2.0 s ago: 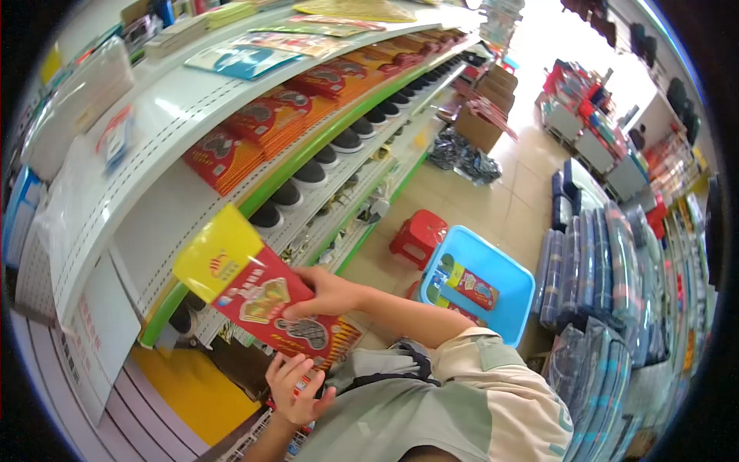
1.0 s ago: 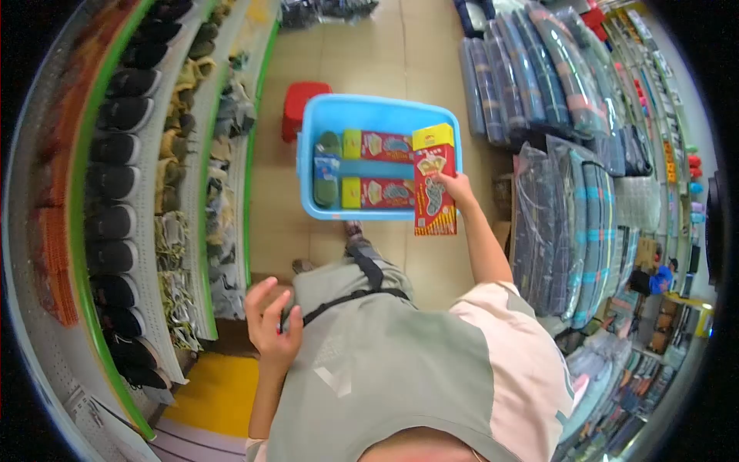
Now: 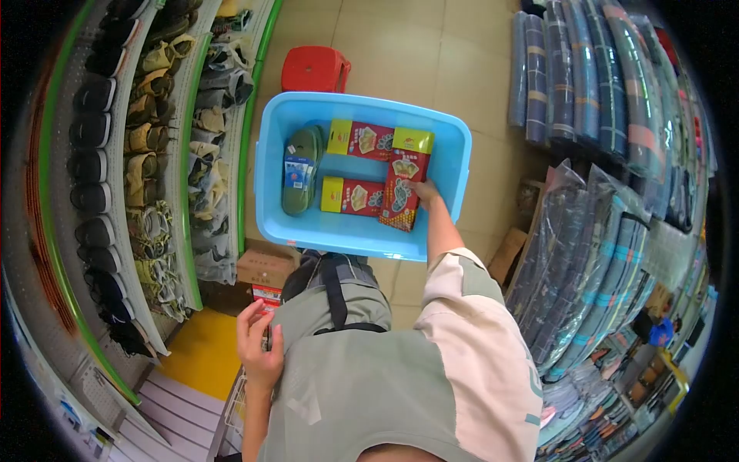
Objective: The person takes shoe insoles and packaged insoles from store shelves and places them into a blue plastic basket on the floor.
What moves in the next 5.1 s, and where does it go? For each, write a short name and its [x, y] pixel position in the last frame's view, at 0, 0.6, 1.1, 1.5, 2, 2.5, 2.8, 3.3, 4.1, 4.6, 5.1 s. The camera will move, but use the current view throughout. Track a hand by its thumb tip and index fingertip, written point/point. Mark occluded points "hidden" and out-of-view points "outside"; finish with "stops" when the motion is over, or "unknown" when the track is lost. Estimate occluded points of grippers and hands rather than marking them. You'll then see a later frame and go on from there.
stack of red and yellow insole packs: [59, 312] [59, 312] [59, 312] [59, 312] [59, 312] [59, 312] [59, 310] [57, 306] [97, 367] [122, 363] [263, 309]
left hand: [276, 327]/[271, 314] [290, 328]/[285, 315] [277, 330]/[269, 318] [156, 331]/[144, 324] [91, 353]/[82, 351] [69, 350]/[59, 353] [73, 331]/[56, 331] [65, 330]/[50, 327] [132, 394]/[108, 397] [164, 422]/[151, 421] [182, 386]/[176, 385]
right hand: [403, 181]/[408, 175] [398, 180]/[408, 176] [398, 180]/[410, 186] [382, 194]/[396, 186] [272, 221]/[284, 206] [217, 252]/[224, 237] [221, 254]/[230, 239] [226, 253]/[233, 238] [87, 378]/[100, 370] [133, 385]/[121, 359] [273, 322]/[289, 295]

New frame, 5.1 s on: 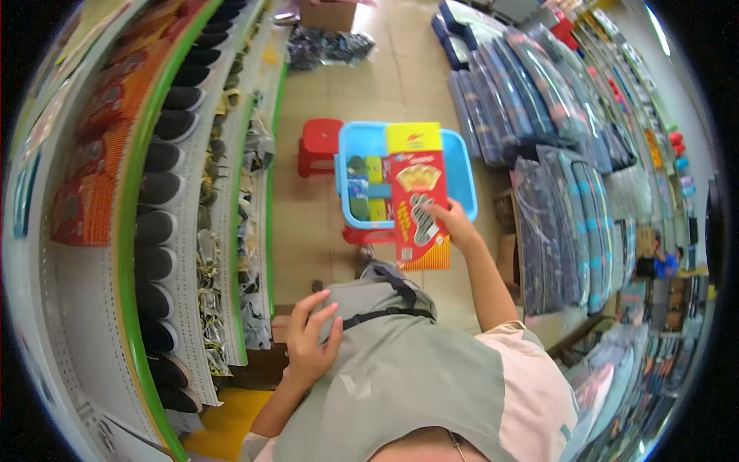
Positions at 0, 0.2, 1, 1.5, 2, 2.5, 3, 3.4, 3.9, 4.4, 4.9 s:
stack of red and yellow insole packs: [418, 196] [460, 188] [393, 184] [385, 188] [385, 176] stops
stack of red and yellow insole packs: [83, 210] [83, 210] [83, 210] [83, 210] [83, 210] [83, 210] [83, 210] [83, 210] [83, 210] [85, 213] [87, 249]
left hand: [334, 319]/[333, 307] [353, 292]/[351, 278] [389, 222]/[385, 213] [405, 223]/[397, 216] [400, 201]/[391, 193] [343, 238]/[332, 229] [252, 332]/[241, 325] [227, 343]/[218, 335] [93, 267]/[68, 259] [89, 231]/[68, 199] [102, 268]/[68, 237]
right hand: [426, 207]/[424, 199] [466, 191]/[462, 191] [396, 186]/[395, 189] [386, 193]/[390, 194] [399, 188]/[403, 193] [397, 166]/[397, 166] [319, 161]/[319, 157] [259, 191]/[256, 188] [240, 158]/[239, 158] [246, 143]/[245, 145] [180, 169]/[179, 176]

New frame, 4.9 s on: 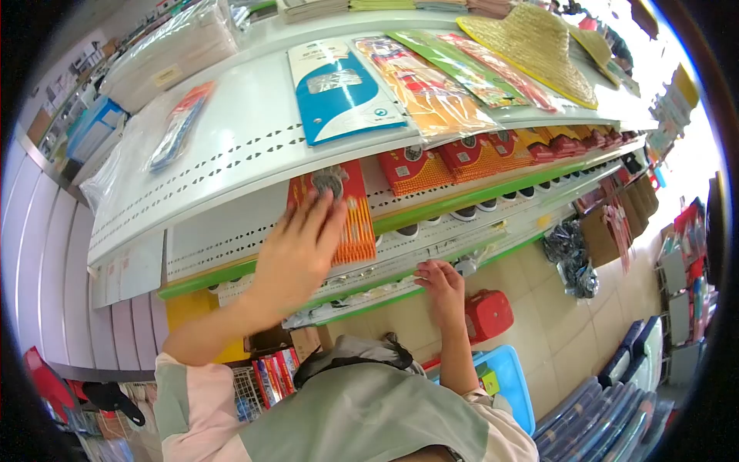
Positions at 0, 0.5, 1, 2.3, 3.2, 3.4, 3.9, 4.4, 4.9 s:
stack of red and yellow insole packs: [331, 208] [329, 247] [371, 292] [350, 320] [442, 402] [461, 416] [484, 445] [478, 438] [497, 405]
left hand: [324, 248]/[338, 202] [322, 331]/[331, 300] [287, 376]/[283, 367] [271, 383]/[273, 374] [334, 419]/[339, 416] [361, 434]/[367, 433] outside outside outside
right hand: [433, 264]/[426, 262] [345, 240]/[338, 239] [375, 318]/[377, 299] [353, 340]/[356, 325] [452, 417]/[446, 404] [468, 429]/[465, 414] [485, 448]/[486, 437] [474, 440]/[472, 435] [496, 404]/[495, 402]

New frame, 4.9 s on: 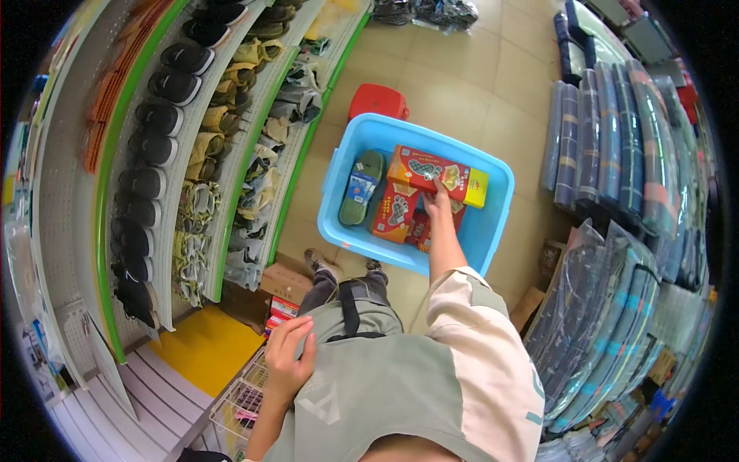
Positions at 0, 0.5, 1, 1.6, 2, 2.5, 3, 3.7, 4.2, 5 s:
stack of red and yellow insole packs: [86, 149] [86, 149] [86, 149] [82, 145] [81, 145] [70, 236] [116, 275] [374, 264] [426, 227] [414, 232]
left hand: [311, 336]/[309, 325] [307, 335]/[303, 323] [105, 220]/[92, 208] [102, 153]/[83, 143] [87, 153]/[79, 137] [92, 271]/[68, 248] [160, 324]/[140, 306] [224, 319]/[222, 304] [295, 308]/[292, 290] [328, 316]/[324, 298]
right hand: [436, 176]/[436, 176] [433, 182]/[426, 183] [404, 214]/[402, 214] [386, 248]/[385, 245] [376, 252]/[374, 248] [263, 236]/[261, 236] [104, 278]/[115, 263] [370, 271]/[386, 251] [427, 230]/[432, 216] [421, 233]/[425, 214]

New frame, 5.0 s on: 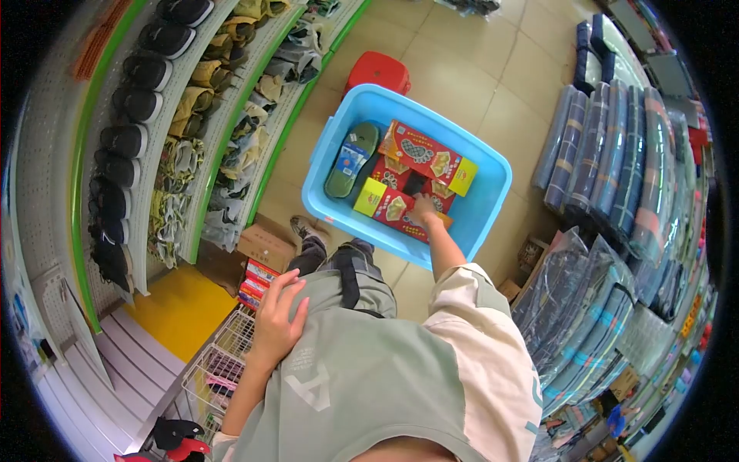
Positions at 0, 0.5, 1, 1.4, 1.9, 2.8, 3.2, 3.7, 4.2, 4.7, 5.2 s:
stack of red and yellow insole packs: [77, 60] [77, 60] [77, 60] [77, 60] [77, 60] [90, 44] [78, 71] [67, 108] [59, 150] [123, 223] [387, 216]
left hand: [306, 302]/[303, 283] [280, 303]/[276, 287] [185, 295]/[179, 281] [150, 289]/[145, 278] [126, 252]/[120, 244] [50, 150]/[49, 141] [50, 106]/[54, 99] [48, 112]/[51, 100] [50, 185]/[56, 172] [139, 295]/[132, 267] [178, 289]/[184, 279]
right hand: [408, 214]/[414, 195] [404, 206]/[421, 195] [301, 167]/[316, 151] [159, 119]/[163, 100] unknown

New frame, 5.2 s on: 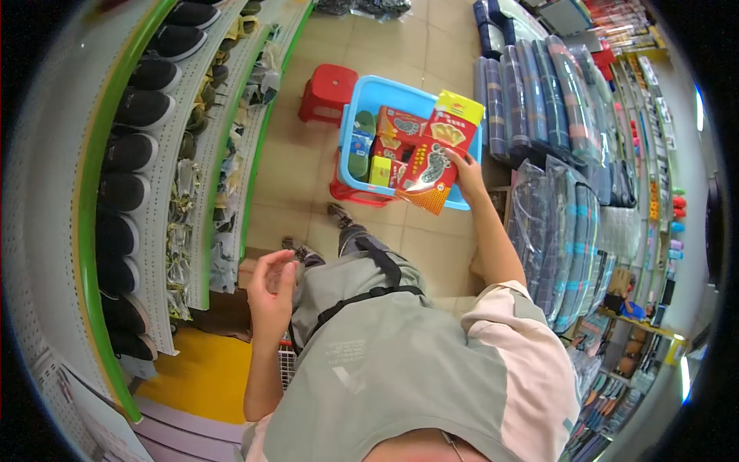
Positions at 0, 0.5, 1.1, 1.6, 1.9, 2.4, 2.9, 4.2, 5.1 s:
left hand: [290, 264]/[289, 254] [410, 218]/[404, 211] [456, 205]/[449, 199] [456, 208]/[449, 201] [452, 212]/[445, 207] [449, 213]/[442, 207] [426, 219]/[416, 213] [213, 253]/[210, 245] [188, 181]/[188, 176]
right hand: [448, 152]/[449, 149] [450, 158]/[454, 156] [439, 163]/[441, 161] [436, 162]/[436, 159] [437, 161]/[437, 158] [438, 164]/[440, 161] [444, 155]/[450, 155] outside outside

